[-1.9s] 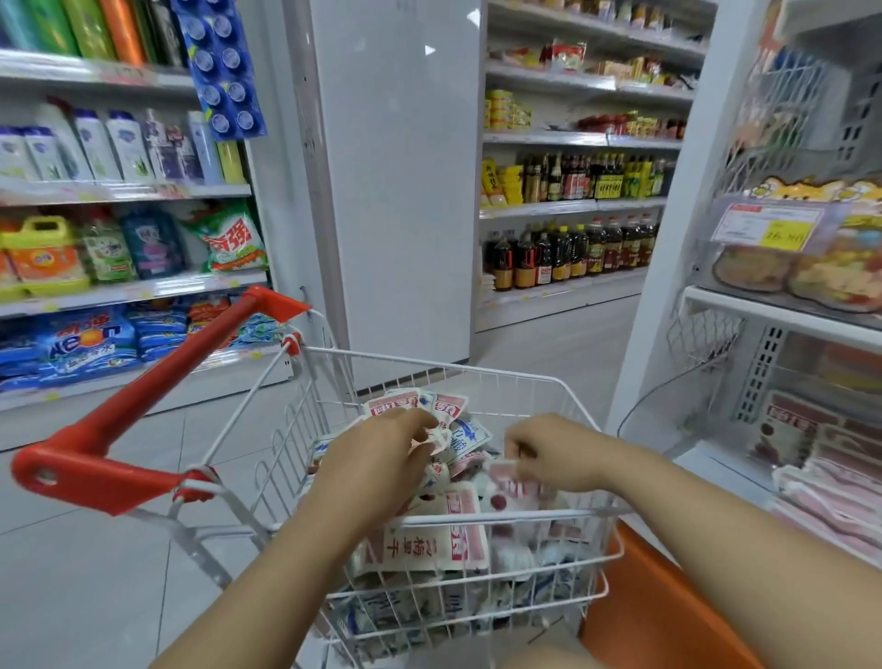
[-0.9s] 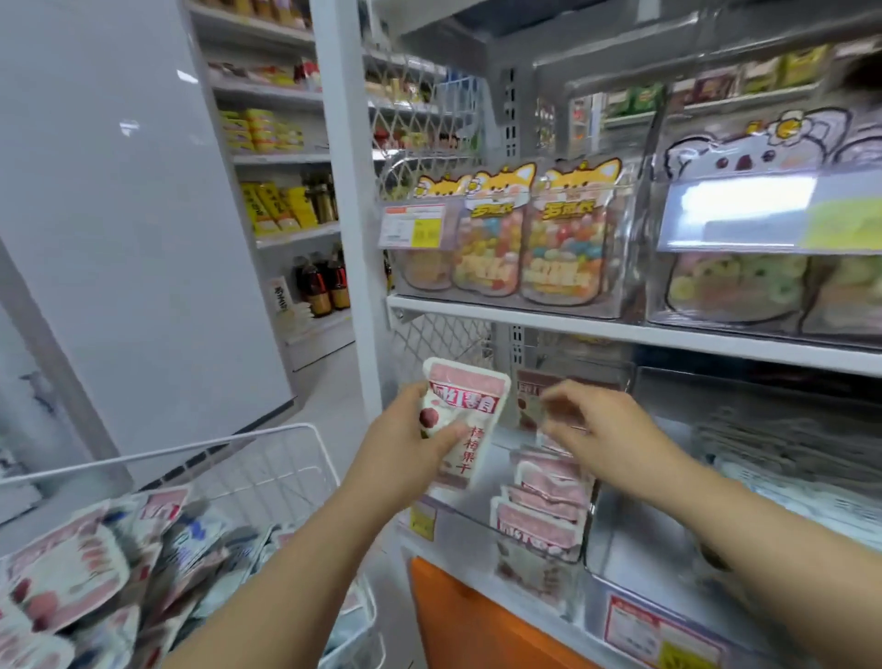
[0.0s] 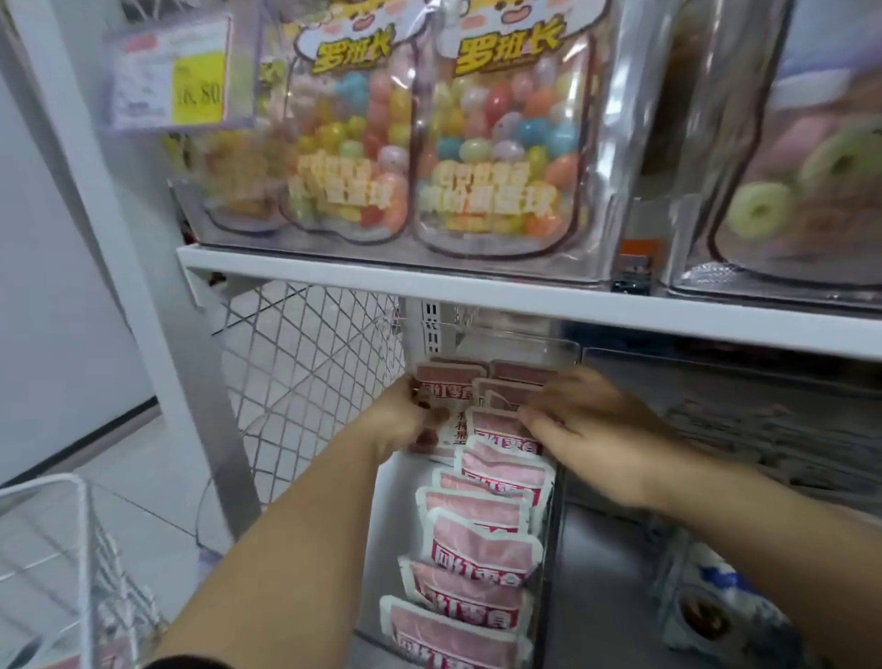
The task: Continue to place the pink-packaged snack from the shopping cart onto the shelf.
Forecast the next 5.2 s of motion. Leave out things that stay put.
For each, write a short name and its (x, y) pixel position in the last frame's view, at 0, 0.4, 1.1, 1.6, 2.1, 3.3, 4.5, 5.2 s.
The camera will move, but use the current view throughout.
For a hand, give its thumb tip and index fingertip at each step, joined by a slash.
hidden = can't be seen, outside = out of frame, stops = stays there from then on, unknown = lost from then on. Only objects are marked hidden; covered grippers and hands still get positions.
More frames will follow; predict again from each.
pink snack packet: hidden hidden hidden hidden outside hidden (435, 413) (453, 408)
left hand: (443, 420)/(444, 403) (449, 417)/(425, 383) (438, 425)/(422, 401) (140, 578)/(169, 501) outside outside (413, 441)/(418, 424) (436, 445)/(416, 407)
right hand: (527, 411)/(529, 436) (531, 412)/(528, 434) (532, 404)/(532, 435) (331, 564)/(316, 551) outside outside (527, 415)/(528, 438) (531, 413)/(531, 436)

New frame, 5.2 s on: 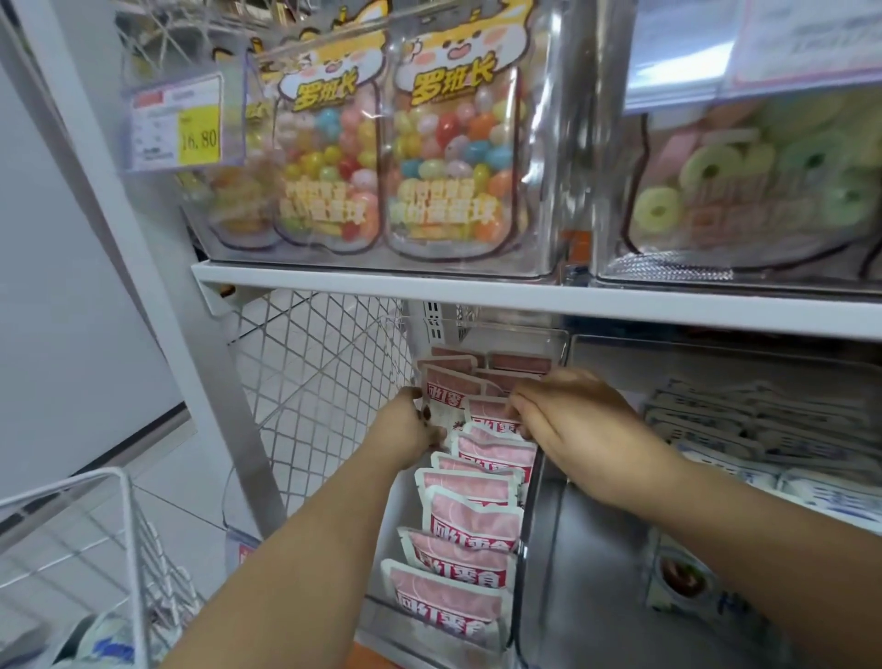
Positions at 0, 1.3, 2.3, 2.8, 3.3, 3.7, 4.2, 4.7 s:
pink snack packet: (452, 397) (445, 404) (317, 515) (317, 515) hidden hidden hidden hidden
pink snack packet: hidden hidden outside outside outside (361, 425) (414, 417) (436, 413)
left hand: (440, 433)/(421, 399) (425, 440)/(404, 400) outside outside outside (336, 443)/(338, 422) (399, 440)/(402, 433) (428, 442)/(428, 423)
right hand: (517, 397)/(520, 418) (512, 404)/(518, 424) outside outside outside (503, 431)/(499, 393) (506, 416)/(493, 407) (508, 418)/(490, 407)

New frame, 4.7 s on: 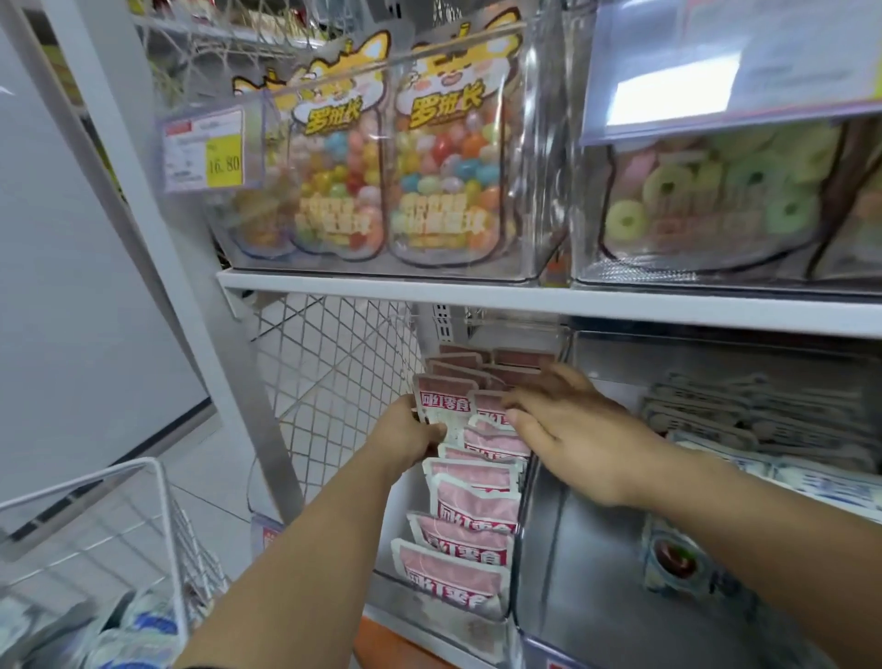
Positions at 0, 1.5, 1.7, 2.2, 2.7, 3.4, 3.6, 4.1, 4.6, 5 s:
white and blue snack packet: outside outside outside outside outside outside outside outside (705, 539) (719, 594)
left hand: (438, 436)/(437, 417) (458, 443)/(424, 391) (458, 446)/(422, 390) (234, 504)/(250, 453) outside outside outside outside/(163, 572) (675, 558)/(647, 485) (686, 608)/(668, 560)
right hand: (510, 411)/(494, 402) (513, 411)/(500, 410) (514, 411)/(502, 409) (377, 491)/(367, 473) outside (25, 638)/(40, 636) (2, 562)/(11, 569) (238, 497)/(235, 524) (788, 534)/(789, 502) (832, 602)/(809, 547)

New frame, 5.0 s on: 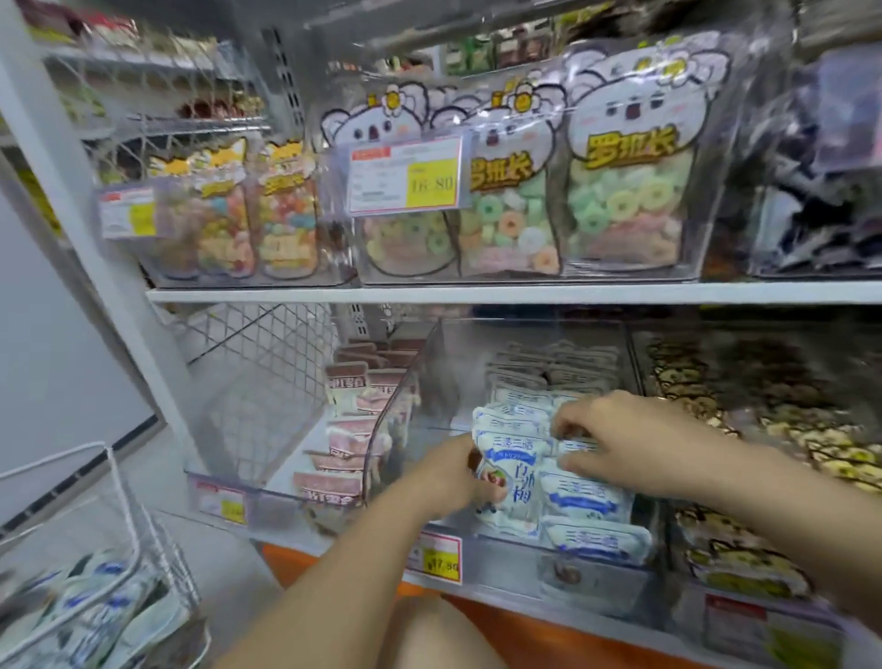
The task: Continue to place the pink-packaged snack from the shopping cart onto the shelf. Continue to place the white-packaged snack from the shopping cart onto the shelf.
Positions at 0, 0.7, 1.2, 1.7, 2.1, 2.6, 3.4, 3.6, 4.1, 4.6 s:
pink snack packet: outside outside outside outside outside outside (67, 503) (291, 448) (360, 387) (315, 383)
left hand: (500, 498)/(496, 471) (499, 492)/(486, 472) (465, 466)/(454, 415) outside outside outside (105, 521)/(52, 473) (314, 461)/(292, 404) (354, 411)/(343, 365) (306, 392)/(308, 387)
right hand: (551, 465)/(553, 440) (543, 461)/(543, 438) (505, 449)/(503, 421) outside outside outside (126, 524)/(145, 477) (328, 429)/(316, 375) (388, 403)/(388, 393) (328, 381)/(326, 363)

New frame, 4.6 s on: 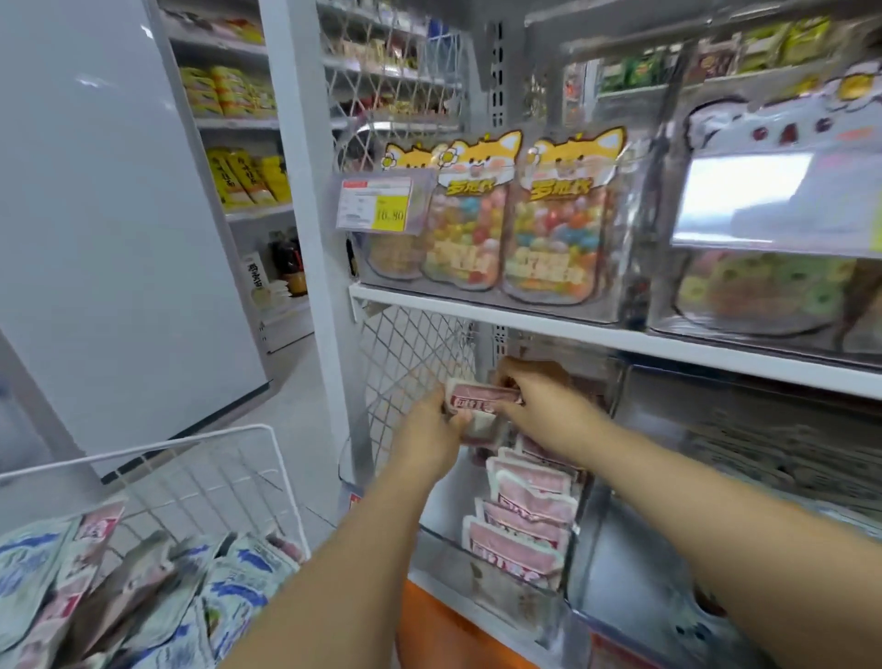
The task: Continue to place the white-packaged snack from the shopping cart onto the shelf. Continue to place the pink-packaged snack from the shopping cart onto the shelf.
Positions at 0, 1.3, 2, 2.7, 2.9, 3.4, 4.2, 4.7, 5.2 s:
pink snack packet: (481, 411) hidden (463, 462) (463, 462) (463, 462) (463, 462) hidden hidden hidden
pink snack packet: outside outside outside outside outside (430, 422) (487, 432) (490, 438) (493, 444)
left hand: (464, 416)/(464, 411) (397, 460)/(418, 419) outside outside (70, 548)/(68, 504) (425, 432)/(417, 423) (483, 461)/(490, 450) (471, 455)/(474, 418) (100, 611)/(141, 559)
right hand: (494, 411)/(492, 389) (446, 456)/(441, 445) outside/(12, 656) outside (89, 548)/(100, 498) (438, 425)/(431, 401) (509, 428)/(496, 423) (505, 431)/(491, 419) (223, 581)/(216, 556)

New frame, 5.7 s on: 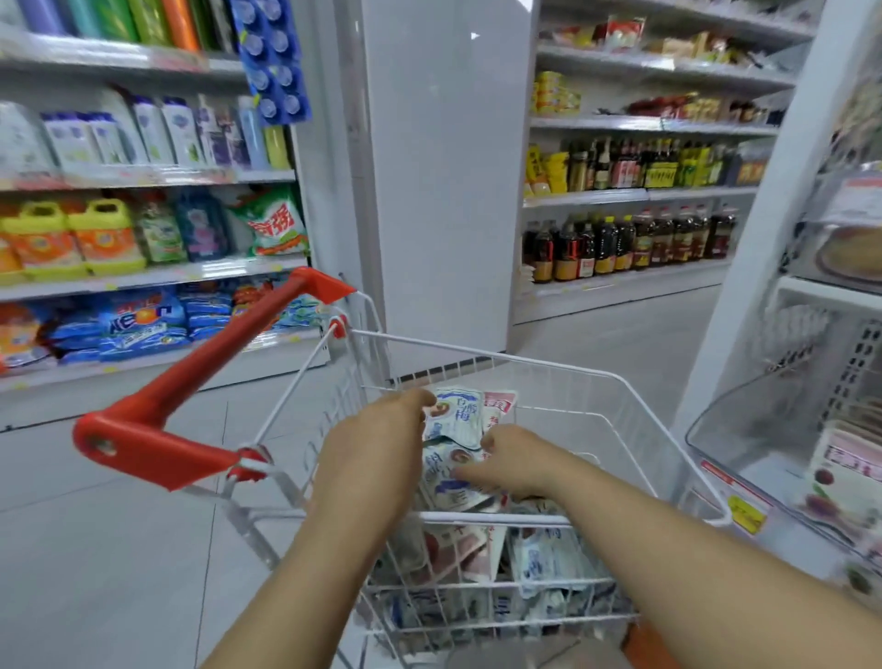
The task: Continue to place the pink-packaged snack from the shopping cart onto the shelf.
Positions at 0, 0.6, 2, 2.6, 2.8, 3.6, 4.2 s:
white and blue snack packet: (449, 476) (537, 421) outside hidden hidden hidden hidden
white and blue snack packet: (453, 417) (453, 417) (453, 417) (453, 417) (453, 417) (462, 421) (504, 375)
left hand: (408, 414)/(429, 379) (492, 416)/(490, 364) outside outside (868, 545)/outside (435, 423)/(441, 396) (447, 421)/(454, 399)
right hand: (448, 475)/(482, 463) (541, 418)/(544, 415) outside outside outside (473, 463)/(467, 430) (545, 366)/(549, 381)

